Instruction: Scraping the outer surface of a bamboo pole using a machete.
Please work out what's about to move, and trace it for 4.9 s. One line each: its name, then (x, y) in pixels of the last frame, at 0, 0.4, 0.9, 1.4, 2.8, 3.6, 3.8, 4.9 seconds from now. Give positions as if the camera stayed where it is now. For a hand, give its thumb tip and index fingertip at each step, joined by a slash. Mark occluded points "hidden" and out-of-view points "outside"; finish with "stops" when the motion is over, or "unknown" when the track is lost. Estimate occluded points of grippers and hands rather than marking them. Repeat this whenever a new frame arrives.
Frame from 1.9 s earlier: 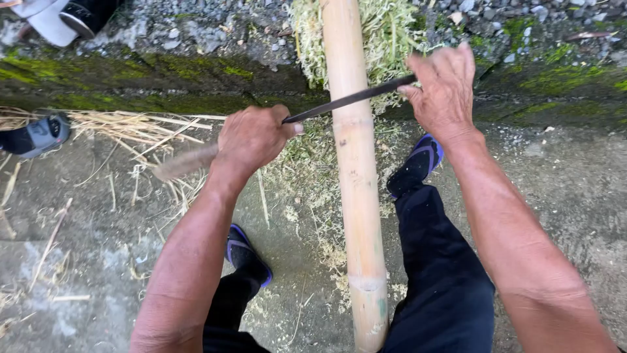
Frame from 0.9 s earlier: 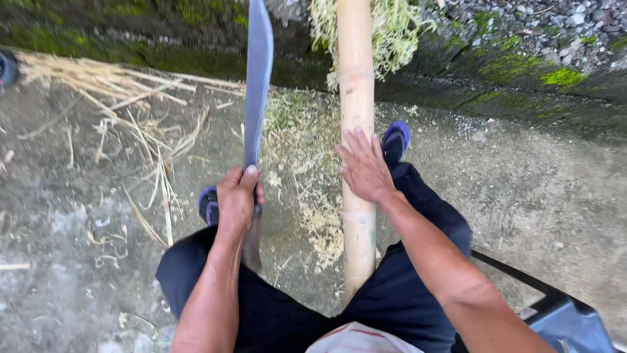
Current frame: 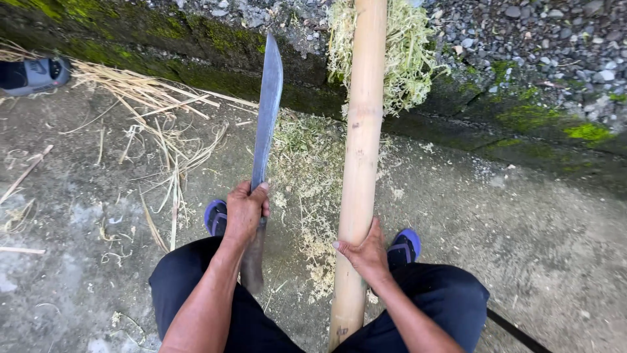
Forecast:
machete with wooden handle: (260, 165) (265, 162) (275, 164) (279, 160) (304, 186) (302, 195) (298, 201) (310, 111)
bamboo pole: (362, 155) (364, 164) (375, 180) (376, 168) (376, 153) (370, 166) (370, 161) (347, 157)
left hand: (267, 185)/(267, 192) (279, 193)/(276, 196) (283, 197)/(277, 201) (283, 196)/(282, 202) (294, 221)/(292, 228) (291, 231)/(293, 244) (291, 227)/(296, 241) (303, 117)/(285, 123)
right hand: (333, 244)/(374, 215) (342, 244)/(368, 220) (363, 253)/(356, 239) (362, 249)/(358, 237) (357, 242)/(357, 220) (363, 238)/(366, 229) (380, 240)/(379, 241) (383, 107)/(395, 97)

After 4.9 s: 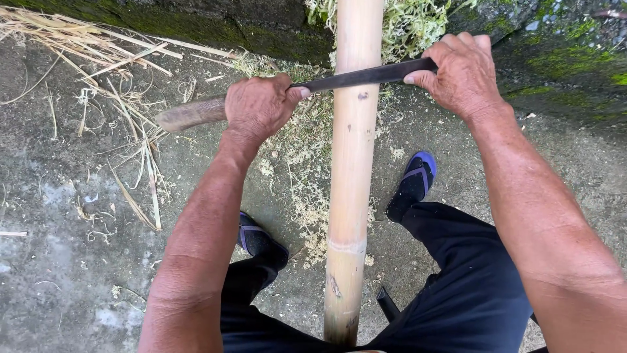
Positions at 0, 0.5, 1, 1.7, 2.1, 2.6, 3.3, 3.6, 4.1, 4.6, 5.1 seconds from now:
machete with wooden handle: (315, 85) (329, 80) (332, 131) (326, 231) (329, 191) (334, 124) (333, 196) (336, 102) (330, 218) (329, 128) (330, 208)
left hand: (307, 95)/(283, 101) (324, 90)/(300, 97) (327, 139)/(302, 144) (322, 235)/(300, 246) (323, 195)/(300, 209) (334, 132)/(308, 137) (328, 202)/(303, 214) (335, 108)/(306, 112) (325, 223)/(305, 231) (327, 129)/(301, 141) (329, 206)/(303, 219)
right hand: (410, 83)/(425, 69) (418, 79)/(439, 65) (411, 128)/(430, 123) (401, 231)/(418, 217) (404, 184)/(421, 178) (414, 117)/(434, 111) (409, 197)/(426, 188) (422, 100)/(442, 89) (403, 216)/(421, 208) (407, 131)/(432, 124) (409, 204)/(426, 198)

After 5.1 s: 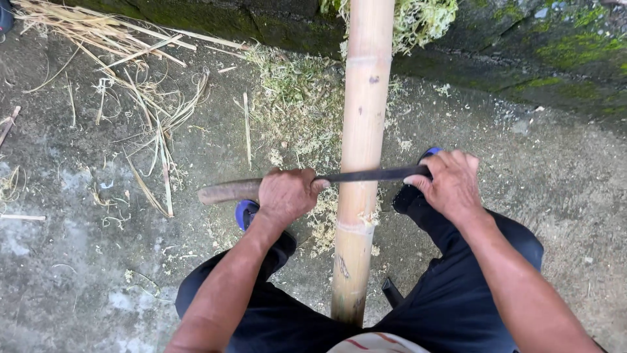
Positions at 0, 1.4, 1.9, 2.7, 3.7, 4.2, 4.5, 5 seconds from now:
machete with wooden handle: (329, 178) (329, 184) (328, 76) (326, 79) (306, 97) (308, 130) (309, 182) (311, 213)
left hand: (328, 174)/(303, 188) (327, 186)/(305, 198) (330, 82)/(305, 93) (326, 81)/(301, 92) (295, 102)/(278, 118) (303, 135)/(283, 142) (305, 190)/(288, 194) (309, 218)/(290, 220)
right hand: (407, 173)/(425, 170) (403, 186)/(420, 173) (411, 71)/(435, 66) (408, 77)/(428, 71) (382, 89)/(400, 83) (389, 118)/(405, 113) (381, 180)/(399, 173) (380, 221)/(397, 205)

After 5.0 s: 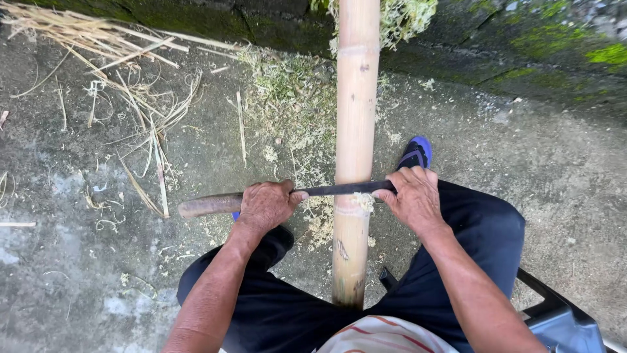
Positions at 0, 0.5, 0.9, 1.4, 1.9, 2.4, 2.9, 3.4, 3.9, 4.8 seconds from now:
machete with wooden handle: (308, 192) (307, 58) (306, 60) (304, 64) (308, 168) (313, 52) (318, 106) (324, 181) (319, 87) (317, 67)
left hand: (305, 196)/(288, 201) (307, 56)/(283, 75) (308, 57)/(283, 73) (306, 70)/(281, 85) (312, 165)/(287, 184) (319, 52)/(294, 69) (324, 109)/(300, 123) (329, 184)/(307, 198) (322, 87)/(298, 102) (323, 67)/(297, 86)
right hand: (374, 196)/(389, 182) (378, 50)/(395, 45) (378, 56)/(388, 50) (375, 57)/(384, 50) (374, 169)/(390, 163) (381, 52)/(399, 50) (385, 100)/(401, 95) (386, 173)/(398, 168) (386, 84)/(400, 78) (389, 60)/(405, 55)

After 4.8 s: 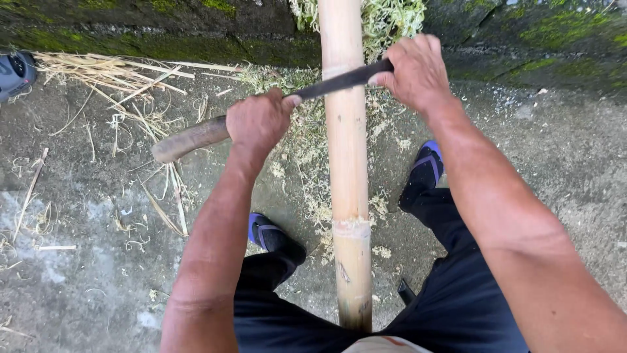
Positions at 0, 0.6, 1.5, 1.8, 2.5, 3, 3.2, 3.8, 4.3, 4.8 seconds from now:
machete with wooden handle: (297, 97) (300, 173) (306, 225) (313, 189) (309, 205) (304, 110) (307, 130) (311, 214) (312, 200) (315, 204)
left hand: (300, 99)/(278, 118) (301, 174)/(277, 191) (310, 219)/(290, 233) (312, 196)/(295, 209) (315, 210)/(293, 218) (307, 113)/(287, 126) (308, 134)/(288, 142) (314, 220)/(295, 226) (315, 211)/(293, 222) (316, 207)/(298, 215)
right hand: (372, 83)/(390, 75) (375, 162)/(392, 155) (377, 206)/(391, 196) (379, 182)/(393, 173) (380, 195)/(387, 174) (376, 102)/(394, 85) (376, 122)/(395, 103) (380, 212)/(395, 198) (377, 196)/(398, 184) (384, 199)/(398, 194)

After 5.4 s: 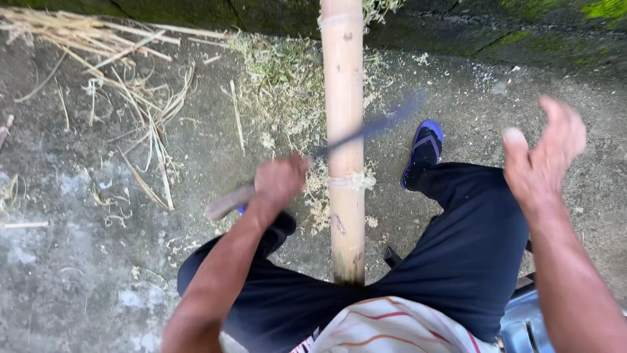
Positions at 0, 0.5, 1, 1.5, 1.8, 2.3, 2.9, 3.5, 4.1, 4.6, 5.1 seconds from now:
machete with wooden handle: (318, 154) (329, 170) (325, 145) (326, 176) (320, 171) (330, 190) (324, 117) (282, 136) (259, 143) (316, 155) (314, 109)
left hand: (309, 161)/(291, 168) (323, 176)/(304, 183) (322, 156)/(304, 167) (315, 190)/(311, 185) (310, 185)/(304, 185) (308, 193)/(313, 186) (323, 124)/(305, 131) (286, 155)/(281, 153) (266, 162)/(264, 169) (292, 168)/(288, 148) (263, 108)/(255, 118)
right hand: (508, 130)/(545, 99) (523, 178)/(549, 164) (513, 173)/(539, 161) (503, 167)/(528, 156) (500, 172)/(523, 161) (500, 170)/(521, 157) (486, 173)/(513, 152) (337, 165)/(360, 132) (359, 91)/(370, 82) (391, 110)/(379, 121) (408, 88)/(396, 96)

